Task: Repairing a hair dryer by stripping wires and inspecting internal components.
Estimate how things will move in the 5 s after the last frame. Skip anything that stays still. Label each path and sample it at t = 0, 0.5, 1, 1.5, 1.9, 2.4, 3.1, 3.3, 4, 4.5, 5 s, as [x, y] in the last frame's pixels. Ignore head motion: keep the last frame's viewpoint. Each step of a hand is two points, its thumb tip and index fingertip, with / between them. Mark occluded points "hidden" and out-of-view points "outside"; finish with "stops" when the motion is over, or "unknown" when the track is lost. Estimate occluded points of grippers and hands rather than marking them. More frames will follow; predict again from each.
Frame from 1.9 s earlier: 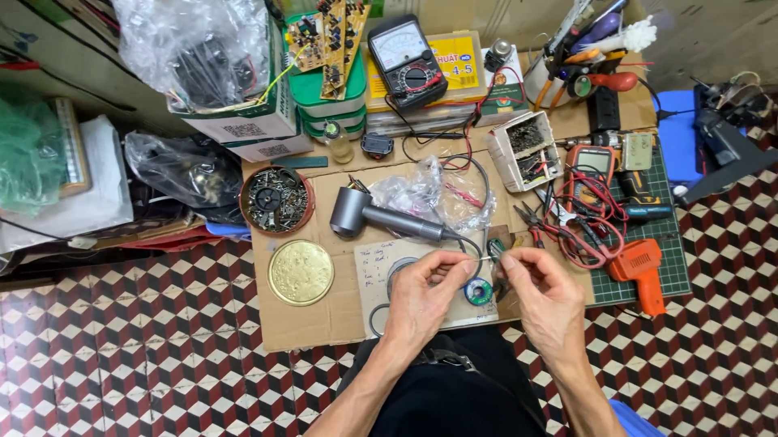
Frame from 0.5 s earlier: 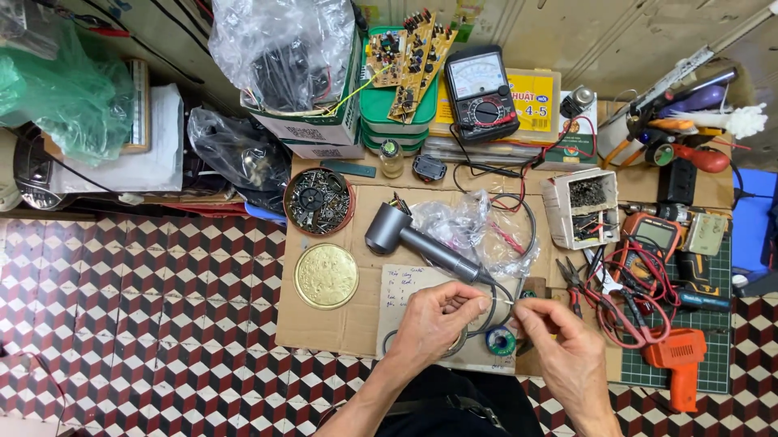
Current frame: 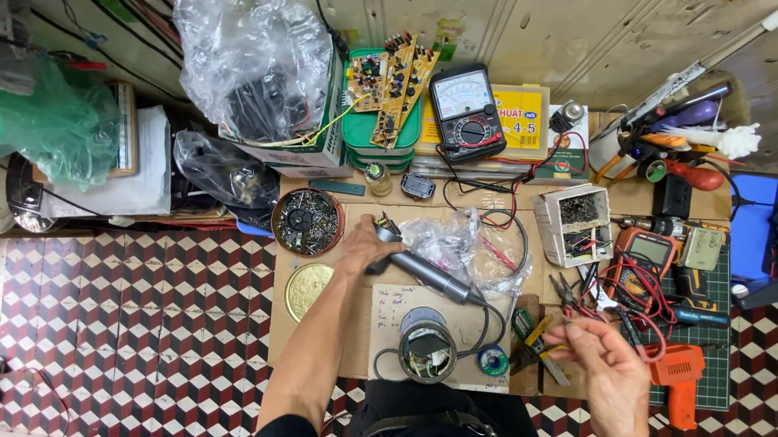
gray hair dryer with exposed green circuit board: [408, 261] [451, 284] [505, 353] [510, 354] [500, 356] [494, 356] [487, 361] [490, 358] [482, 352] [488, 350] [501, 343]
short thin piece of wire: [553, 325] [541, 306] hidden hidden hidden hidden hidden hidden hidden hidden hidden
left hand: [404, 249]/[370, 218] [427, 284]/[410, 232] [493, 378]/[474, 327] [496, 370]/[468, 307] [482, 362]/[468, 306] [478, 375]/[472, 312] [466, 383]/[464, 335] [471, 381]/[471, 333] [422, 292]/[447, 291] [426, 299]/[451, 287] [490, 340]/[476, 274]
right hand: [576, 328]/[566, 321] [554, 315]/[545, 309] [537, 325]/[540, 316] [546, 330]/[552, 323] [534, 332]/[539, 331] [528, 332]/[535, 329] [524, 336]/[530, 331] [524, 338]/[531, 334] [522, 339]/[529, 336] [521, 336]/[522, 335] [523, 331]/[513, 332]

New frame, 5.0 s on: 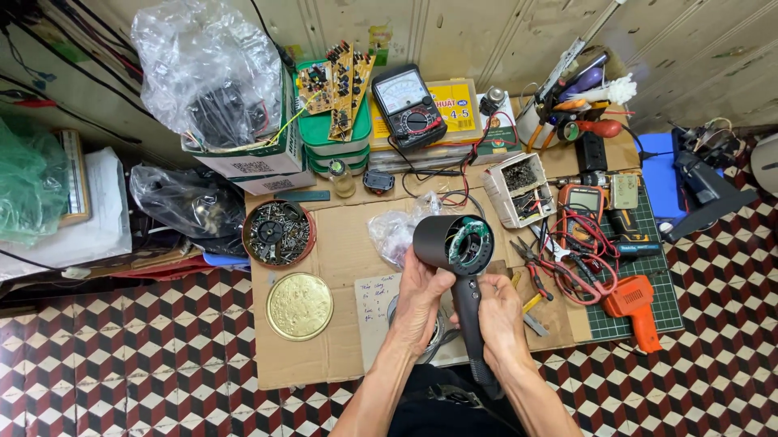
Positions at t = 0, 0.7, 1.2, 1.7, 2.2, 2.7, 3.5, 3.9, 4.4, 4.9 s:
gray hair dryer with exposed green circuit board: [464, 286] [447, 264] [430, 301] [437, 322] [448, 320] [448, 328] [455, 327] [456, 321] [460, 329] [457, 331]
short thin piece of wire: hidden hidden [495, 273] [483, 279] [487, 287] [491, 289] [499, 284] [496, 279] [497, 285] hidden
left hand: [451, 276]/[430, 233] [455, 255]/[424, 212] [430, 277]/[433, 255] [439, 301]/[447, 277] [451, 292]/[462, 278] [452, 299]/[455, 281] [464, 302]/[445, 271] [463, 298]/[438, 272] [472, 304]/[450, 267] [472, 305]/[459, 269]
right hand: [482, 278]/[475, 282] [462, 268]/[459, 272] [521, 282]/[512, 274] [497, 286]/[490, 282] [500, 298]/[490, 298] [508, 296]/[505, 293] [517, 289]/[508, 294] [509, 280]/[498, 292] [516, 293]/[508, 297] [524, 307]/[520, 293]

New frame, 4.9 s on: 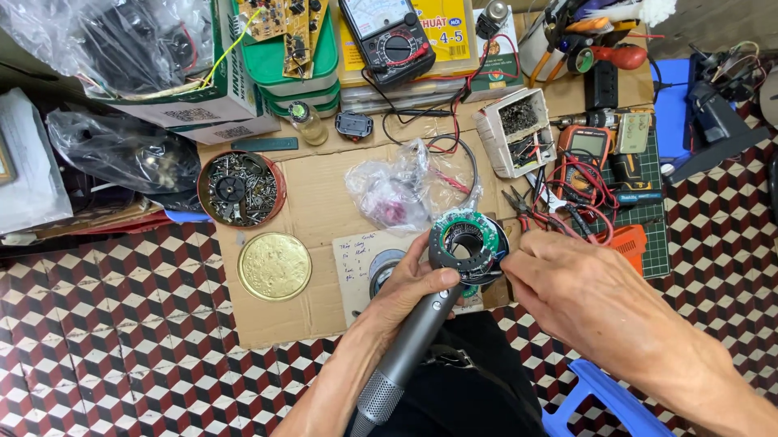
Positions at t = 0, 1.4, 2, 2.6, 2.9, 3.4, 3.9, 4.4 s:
left hand: [456, 277]/[443, 228] [454, 276]/[439, 231] [441, 274]/[440, 267] [450, 271]/[448, 263] [454, 270]/[449, 245] [460, 273]/[449, 235] [461, 275]/[445, 232] [466, 270]/[442, 224]
right hand: [517, 287]/[514, 271] [505, 273]/[516, 270] [505, 280]/[514, 277] [511, 281]/[525, 279] [514, 279]/[519, 274] [515, 284]/[522, 274] [512, 282]/[518, 272] [512, 266]/[524, 270]

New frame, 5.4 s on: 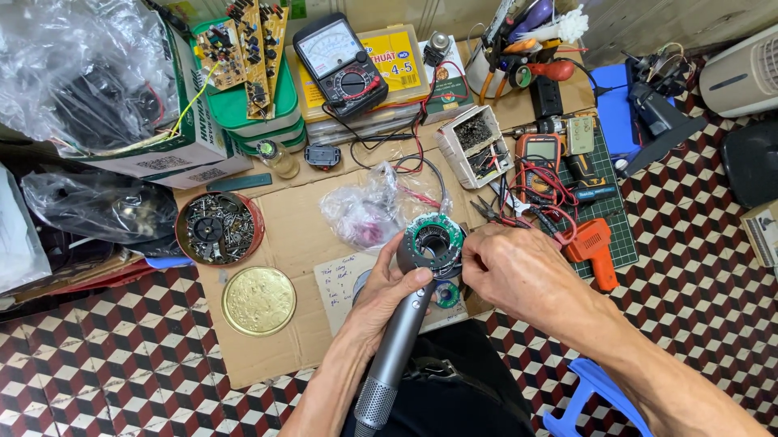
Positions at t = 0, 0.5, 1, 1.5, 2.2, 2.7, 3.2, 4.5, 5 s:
gray hair dryer with exposed green circuit board: [416, 295] [413, 298] [411, 301] [410, 296] [418, 303] [401, 331] [398, 332] [407, 317] [411, 318]
short thin piece of wire: hidden hidden hidden [461, 205] [451, 203] [427, 214] [419, 221] [450, 218] [451, 226]
left hand: [429, 274]/[404, 234] [429, 275]/[406, 230] [424, 280]/[402, 231] [418, 274]/[397, 237] [423, 285]/[421, 227] [412, 321]/[422, 259] [408, 319]/[427, 278] [416, 303]/[436, 239] [419, 298]/[431, 245]
right hand: [468, 259]/[483, 265] [470, 262]/[480, 264] [468, 260]/[478, 262] [474, 210]/[470, 214] [469, 200]/[461, 211] [452, 209]/[442, 224] [442, 212]/[434, 234] [470, 219]/[456, 228] [470, 227]/[460, 235]

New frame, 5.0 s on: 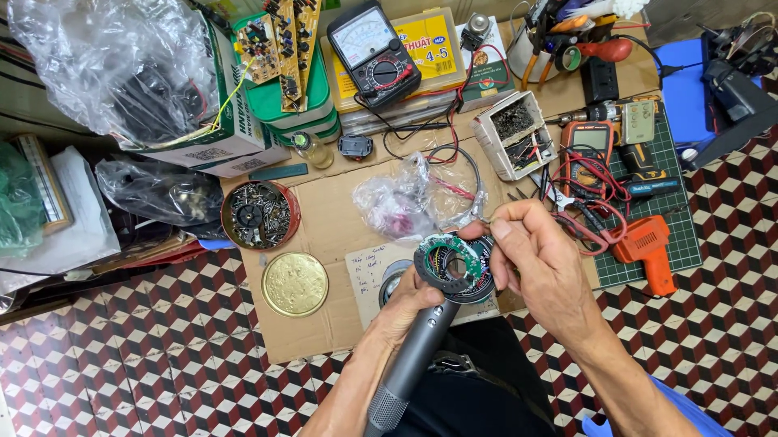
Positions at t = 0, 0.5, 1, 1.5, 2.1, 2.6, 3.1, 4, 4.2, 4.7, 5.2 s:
gray hair dryer with exposed green circuit board: [436, 313] [432, 323] [415, 295] [419, 300] [421, 296] [416, 295] [419, 292] [398, 312] [398, 316] [406, 312] [409, 321]
short thin piece of wire: [483, 222] [480, 233] [489, 273] hidden hidden [456, 253] [460, 250] [478, 258] hidden hidden hidden
left hand: [443, 296]/[462, 239] [428, 304]/[453, 227] [415, 277]/[431, 245] [426, 279]/[426, 235] [418, 264]/[442, 256] [408, 261]/[433, 262] [413, 262]/[432, 243] [398, 297]/[414, 253] [406, 299]/[413, 240] [415, 303]/[422, 232] [420, 305]/[438, 244]
right hand: [503, 225]/[492, 232] [503, 233]/[487, 238] [508, 275]/[512, 267] [471, 275]/[479, 269] [465, 261]/[480, 261] [468, 252]/[475, 260] [479, 245]/[472, 259] [485, 251]/[490, 245] [504, 255]/[503, 238] [453, 288]/[445, 243] [462, 282]/[448, 259]

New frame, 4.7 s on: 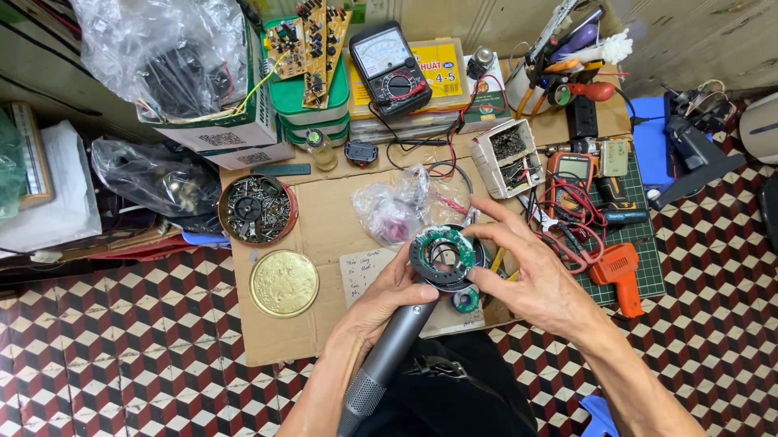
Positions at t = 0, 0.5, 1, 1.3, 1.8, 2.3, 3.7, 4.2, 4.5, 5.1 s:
gray hair dryer with exposed green circuit board: [421, 305] [425, 312] [424, 312] [421, 306] [432, 299] [433, 301] [443, 299] [439, 298] [436, 297] [446, 299]
left hand: [435, 293]/[435, 233] [440, 294]/[450, 244] [440, 302]/[456, 248] [442, 298]/[445, 220] [446, 286]/[433, 214] [447, 287]/[434, 219] [455, 286]/[443, 231] [454, 282]/[429, 214] [449, 277]/[426, 211] [466, 282]/[435, 214]
right hand: [471, 280]/[465, 239] [480, 274]/[466, 253] [484, 282]/[458, 266] [482, 270]/[465, 251] [489, 269]/[480, 241] [490, 258]/[470, 235] [490, 258]/[477, 245] [492, 257]/[489, 250] [510, 255]/[497, 226] [499, 251]/[488, 236]

